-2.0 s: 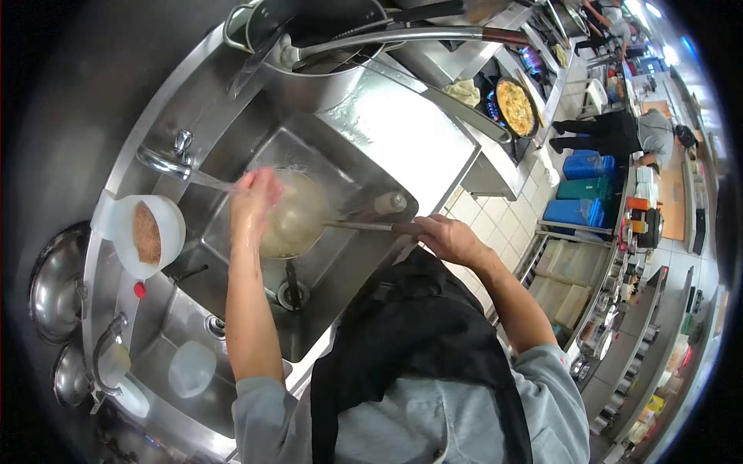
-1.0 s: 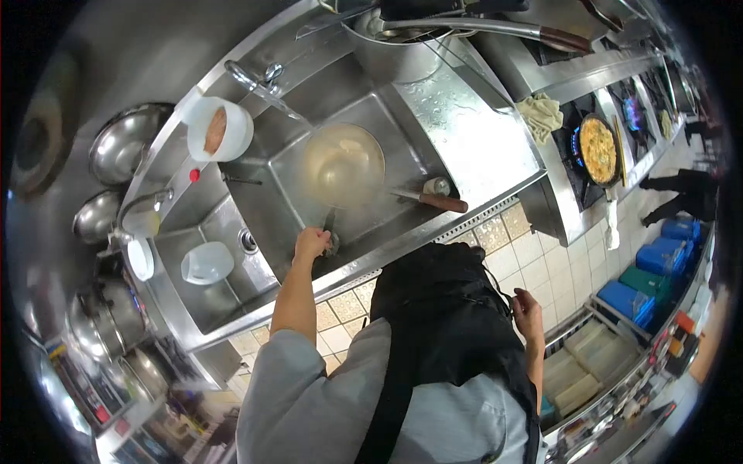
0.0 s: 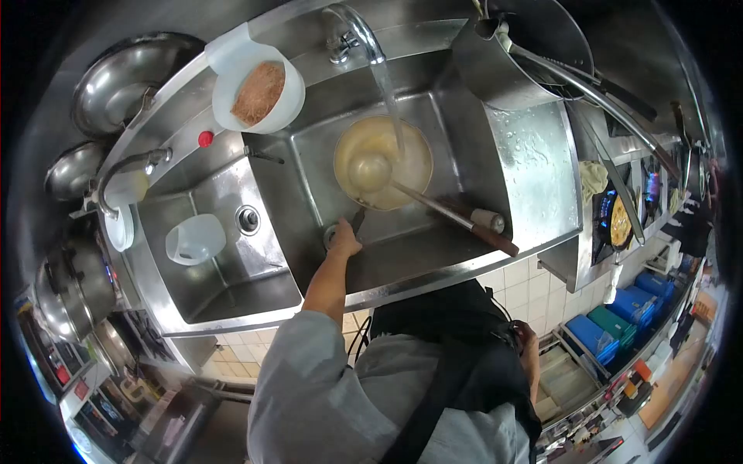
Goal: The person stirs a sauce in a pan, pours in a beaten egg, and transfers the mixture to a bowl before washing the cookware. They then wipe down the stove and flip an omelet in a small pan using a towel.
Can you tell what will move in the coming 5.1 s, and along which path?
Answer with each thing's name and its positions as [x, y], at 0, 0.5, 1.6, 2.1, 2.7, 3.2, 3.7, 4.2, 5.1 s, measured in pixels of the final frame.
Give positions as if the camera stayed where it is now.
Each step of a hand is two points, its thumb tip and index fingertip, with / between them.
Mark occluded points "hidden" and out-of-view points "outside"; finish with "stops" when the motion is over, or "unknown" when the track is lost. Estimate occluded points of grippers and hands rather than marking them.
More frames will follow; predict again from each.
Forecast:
chrome faucet handle: [340, 45] [340, 45] [340, 45] [340, 45] [350, 39] [352, 35] [401, 62] [401, 62] hidden
left hand: [356, 246]/[344, 228] [341, 237]/[336, 224] [404, 131]/[408, 123] [380, 66]/[386, 70] [351, 27]/[363, 41] [350, 22]/[359, 38] [412, 203]/[409, 184] [613, 272]/[615, 263] [653, 297]/[651, 292]
right hand: [513, 333]/[515, 323] [504, 319]/[504, 311] [493, 323]/[494, 314] [486, 327]/[486, 320] [490, 344]/[492, 339] [496, 353]/[498, 347] [507, 363]/[507, 358] [530, 370]/[529, 367] [568, 368]/[567, 366]

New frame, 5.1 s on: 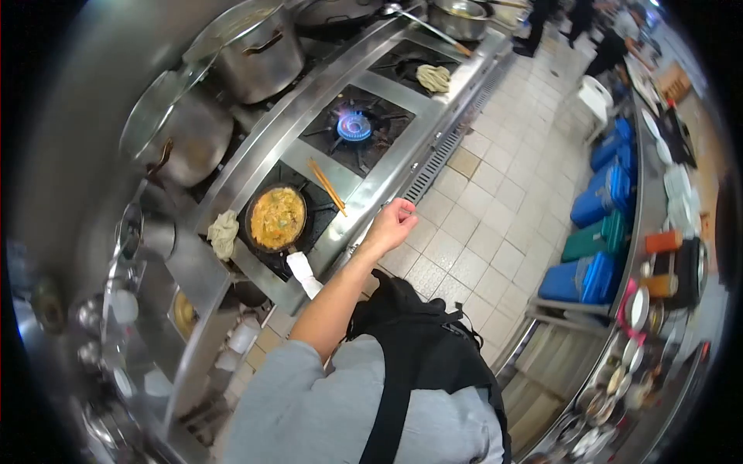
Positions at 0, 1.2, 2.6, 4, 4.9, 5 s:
pair of long wooden chopsticks: [327, 187] [327, 187] [327, 187] [327, 187] [329, 173] [333, 172]
left hand: [415, 217]/[411, 213] [419, 162]/[419, 165] [446, 122]/[440, 116] [419, 166]/[420, 167] [345, 188]/[336, 194] [347, 186]/[341, 193]
right hand: [482, 370]/[481, 368] [540, 259]/[538, 259] [528, 229]/[526, 227] [551, 175]/[548, 175] [502, 127]/[498, 129] [495, 127]/[491, 128]

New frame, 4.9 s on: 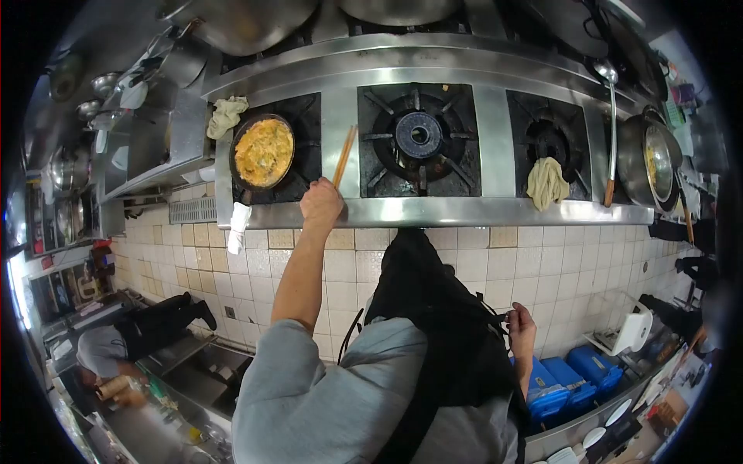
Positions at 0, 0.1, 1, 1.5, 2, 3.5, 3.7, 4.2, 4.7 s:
pair of long wooden chopsticks: [344, 158] [348, 161] [573, 277] [543, 320] [539, 286] [512, 260] [518, 274] [519, 296] [509, 317]
beige cleaning rag: [547, 183] [547, 183] [547, 183] [546, 182] [504, 58] [343, 181] [305, 209] [433, 210] [535, 211]
left hand: [336, 191]/[325, 187] [339, 192]/[329, 190] [534, 293]/[538, 281] [531, 194]/[539, 191] [513, 85]/[518, 79] [345, 209]/[339, 185] [309, 228]/[298, 208] [443, 231]/[452, 213] [544, 234]/[553, 234]
right hand: [515, 312]/[514, 306] [510, 307]/[510, 299] [543, 282]/[540, 269] [527, 321]/[521, 315] [525, 293]/[517, 290] [500, 278]/[493, 282] [504, 290]/[498, 294] [507, 313]/[500, 316] [499, 332]/[493, 335]

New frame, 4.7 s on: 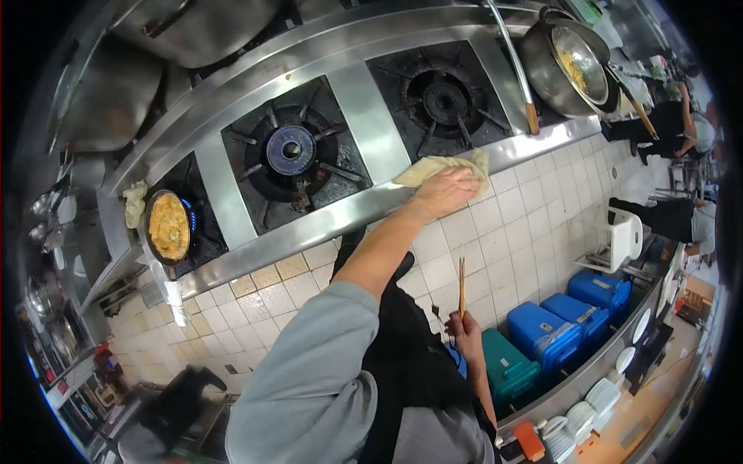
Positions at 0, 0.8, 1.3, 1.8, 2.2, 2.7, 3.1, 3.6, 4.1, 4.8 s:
pair of long wooden chopsticks: [461, 296] [439, 277] [429, 250] [439, 265] [437, 266] [437, 276] [436, 271] [455, 292] [446, 281] [312, 332]
beige cleaning rag: [447, 174] [316, 26] [189, 100] [283, 92] [364, 101] [350, 38] [365, 99] [424, 258] [381, 113] [380, 121]
left hand: [463, 197]/[475, 192] [304, 42]/[309, 23] [180, 123]/[179, 107] [296, 83]/[299, 72] [371, 104]/[378, 104] [351, 48]/[368, 31] [374, 105]/[384, 91] [420, 233]/[439, 229] [398, 153]/[403, 131] [322, 349]/[336, 338]
right hand: [454, 316]/[451, 319] [433, 301]/[431, 307] [424, 273]/[422, 279] [431, 288]/[428, 294] [431, 292]/[429, 298] [431, 298]/[429, 305] [429, 292]/[425, 300] [444, 313]/[439, 318] [439, 307]/[436, 311] [334, 357]/[332, 356]

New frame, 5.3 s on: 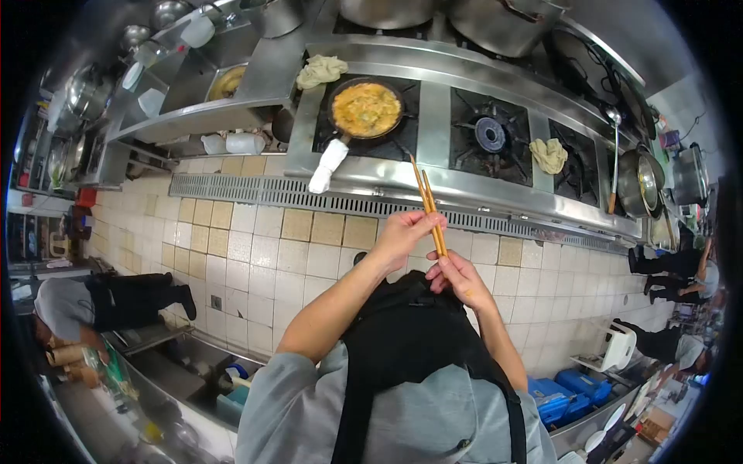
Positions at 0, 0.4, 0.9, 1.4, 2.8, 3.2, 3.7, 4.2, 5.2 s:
pair of long wooden chopsticks: [431, 211] [404, 180] [442, 132] [436, 125] [403, 115] stops
omelet pan with towel-wrapped handle: [366, 109] [366, 109] [366, 109] [366, 109] [359, 107] [363, 112] [357, 108] [335, 84] [341, 95]
left hand: [434, 216]/[441, 219] [389, 226]/[389, 213] [275, 338]/[271, 346] [291, 356]/[294, 356] [200, 290]/[198, 292] [210, 284]/[208, 282] [222, 290]/[219, 287] [197, 259]/[199, 256] [190, 259]/[192, 258]
right hand: [442, 257]/[428, 260] [422, 231]/[413, 236] [446, 168]/[452, 159] [435, 168]/[445, 150] [313, 146]/[310, 148] [329, 155]/[328, 160] [327, 158]/[328, 165] [301, 148]/[304, 154] [303, 160]/[309, 164]

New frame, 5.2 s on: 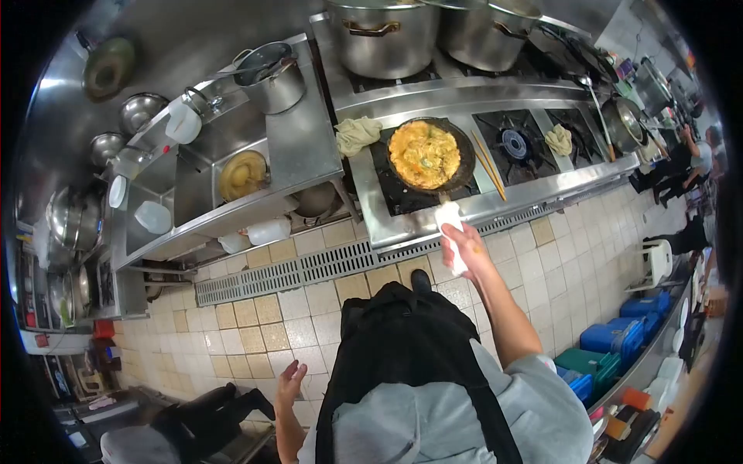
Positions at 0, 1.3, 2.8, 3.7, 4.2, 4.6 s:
pair of long wooden chopsticks: [488, 165] [488, 165] [488, 165] [489, 149] [480, 155] [486, 163]
omelet pan with towel-wrapped handle: [430, 155] [466, 187] [420, 161] [423, 142] [422, 157] [418, 150]
left hand: [303, 368]/[297, 366] [299, 391]/[301, 388] [360, 277]/[357, 273] [441, 185]/[442, 196] [445, 214]/[443, 222] [415, 204]/[404, 199]
right hand: [442, 227]/[443, 229] [466, 248]/[466, 251] [486, 207]/[493, 199] [492, 180]/[497, 170] [489, 184]/[493, 180] [496, 186]/[497, 186]

